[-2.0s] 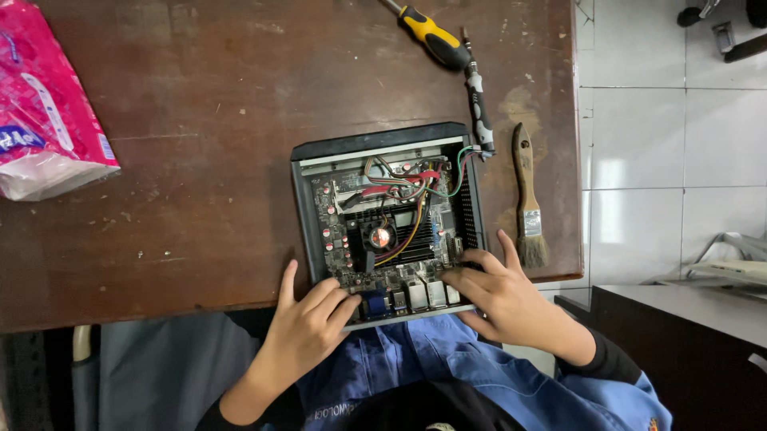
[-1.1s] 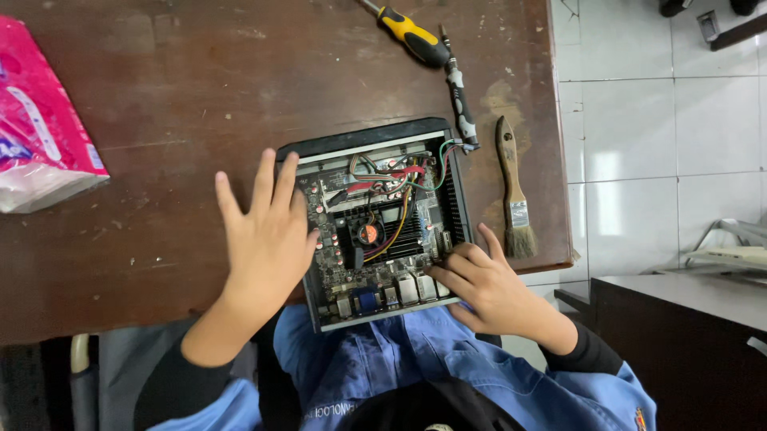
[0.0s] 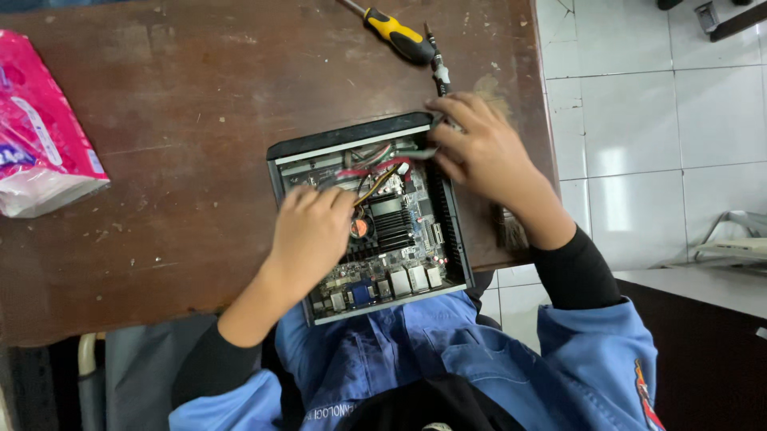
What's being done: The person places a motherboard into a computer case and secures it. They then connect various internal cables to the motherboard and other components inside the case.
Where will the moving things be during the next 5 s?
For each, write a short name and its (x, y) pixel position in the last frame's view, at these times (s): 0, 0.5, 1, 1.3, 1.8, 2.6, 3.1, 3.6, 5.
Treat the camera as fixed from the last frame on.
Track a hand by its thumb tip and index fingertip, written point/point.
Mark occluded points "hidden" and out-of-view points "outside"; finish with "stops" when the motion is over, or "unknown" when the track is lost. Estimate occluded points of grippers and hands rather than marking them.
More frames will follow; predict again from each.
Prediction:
multicolored wire bundle with black connectors: (401, 156) (403, 196) (392, 247) (403, 240) (408, 227) (404, 222) (419, 147) (420, 156) hidden
left hand: (350, 209)/(353, 202) (369, 277)/(378, 266) (386, 229)/(399, 215) (390, 251)/(394, 235) (399, 234)/(395, 228) (399, 220)/(383, 231) (398, 151)/(403, 147) (403, 152)/(398, 159) (411, 159)/(417, 163)
right hand: (432, 154)/(436, 138) (450, 203)/(438, 191) (411, 271)/(401, 250) (422, 254)/(419, 238) (436, 232)/(433, 229) (447, 217)/(437, 217) (478, 189)/(474, 185) (431, 154)/(430, 150) (428, 170)/(430, 169)

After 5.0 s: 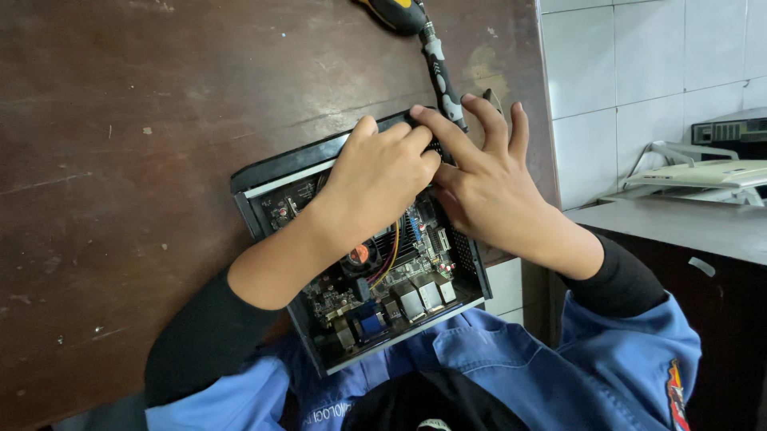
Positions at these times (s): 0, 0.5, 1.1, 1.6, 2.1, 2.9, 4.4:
multicolored wire bundle with black connectors: hidden (426, 186) (423, 188) (425, 187) (425, 188) (430, 184) (419, 200)
left hand: (415, 165)/(421, 168) (411, 163)/(417, 173) (415, 159)/(421, 169) (415, 158)/(420, 169) (415, 160)/(421, 169) (437, 217)/(435, 186) (395, 179)/(408, 169)
right hand: (438, 179)/(441, 178) (443, 180)/(452, 188) (449, 175)/(445, 179) (448, 174)/(439, 174) (447, 175)/(446, 177) (461, 201)/(472, 221) (441, 183)/(447, 188)

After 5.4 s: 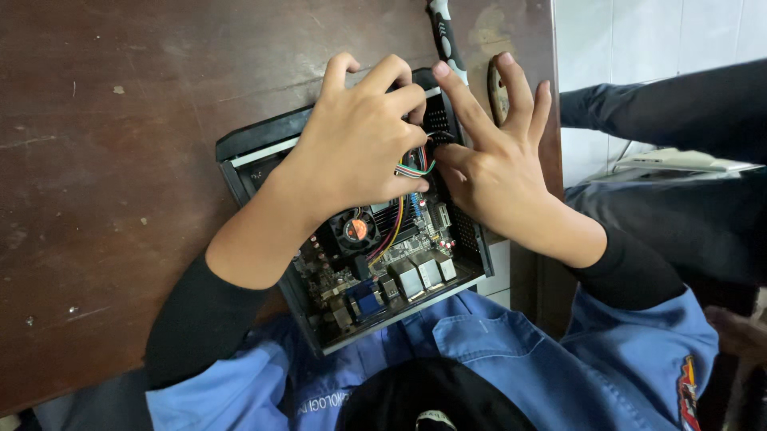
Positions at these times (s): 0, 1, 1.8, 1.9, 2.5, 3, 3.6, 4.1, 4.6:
right hand: (441, 155)/(449, 167) (440, 156)/(450, 167) (442, 152)/(451, 162) (441, 154)/(454, 164) (440, 161)/(448, 168) (451, 172)/(441, 162) (441, 161)/(443, 162) (435, 159)/(438, 159) (464, 163)/(447, 163)

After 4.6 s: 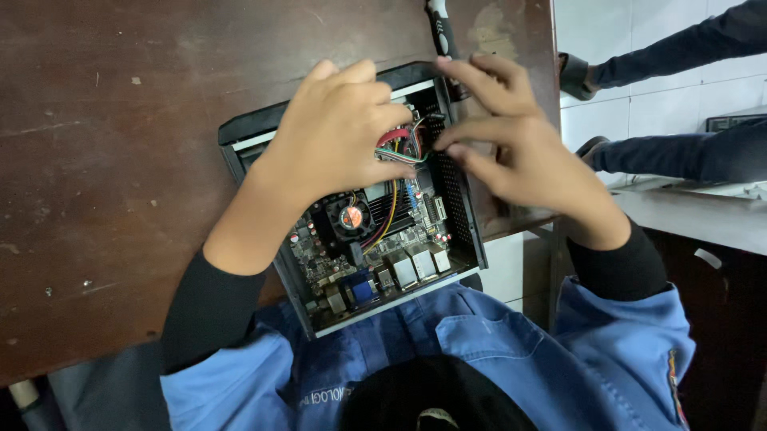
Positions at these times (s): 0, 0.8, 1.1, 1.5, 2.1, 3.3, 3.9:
multicolored wire bundle with black connectors: (404, 156) (387, 172) (381, 174) (381, 174) (396, 173) (408, 178) (410, 179)
left hand: (411, 179)/(389, 131) (339, 205)/(333, 157) (268, 217)/(260, 213) (326, 211)/(321, 168) (386, 157)/(391, 130) (398, 181)/(386, 178) (404, 191)/(392, 179)
right hand: (452, 150)/(436, 151) (460, 138)/(448, 126) (446, 139)/(430, 129) (444, 132)/(422, 125) (467, 131)/(432, 123) (441, 147)/(428, 132) (445, 143)/(432, 131)

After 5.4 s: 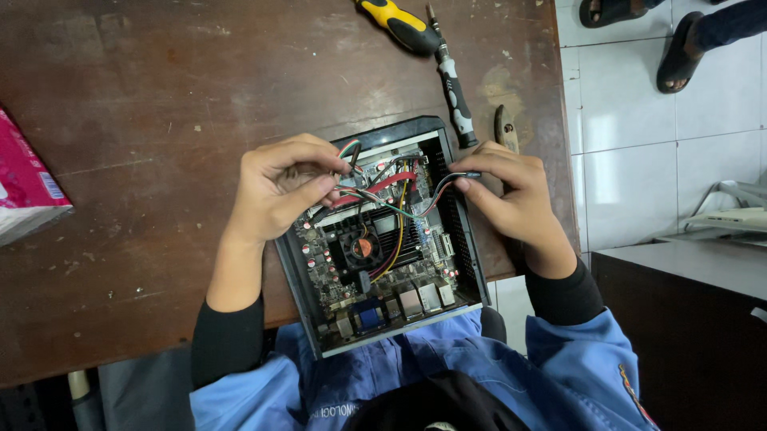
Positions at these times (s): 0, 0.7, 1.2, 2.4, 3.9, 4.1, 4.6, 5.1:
multicolored wire bundle with black connectors: (389, 205) (400, 216) (430, 214) (409, 199) (416, 202) (425, 196) (416, 187) (416, 185)
left hand: (334, 180)/(340, 167) (371, 181)/(385, 178) (427, 230)/(428, 211) (400, 199)/(404, 194) (403, 194)/(391, 199) (409, 223)/(399, 205) (390, 180)/(385, 198) (389, 180)/(385, 198)
right hand: (454, 179)/(448, 169) (447, 177)/(446, 171) (454, 203)/(443, 200) (450, 186)/(442, 182) (440, 185)/(439, 188) stops

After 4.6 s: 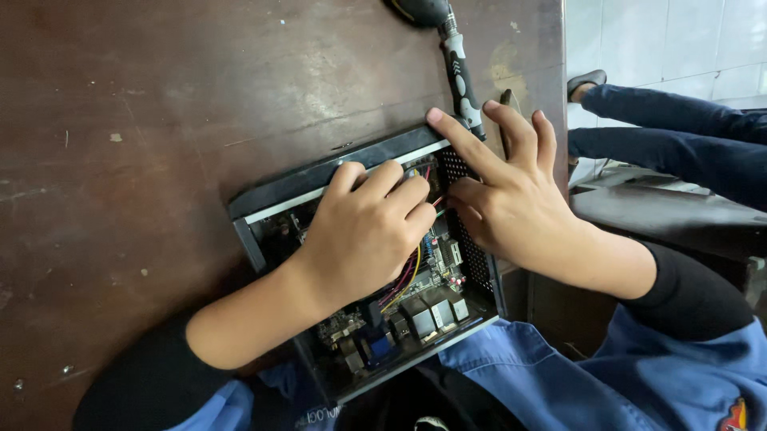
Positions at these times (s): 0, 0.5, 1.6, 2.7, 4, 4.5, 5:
right hand: (462, 195)/(466, 205) (458, 195)/(464, 200) (459, 193)/(465, 203) (450, 202)/(454, 211) (439, 194)/(449, 202) (445, 179)/(443, 176) (468, 203)/(448, 200)

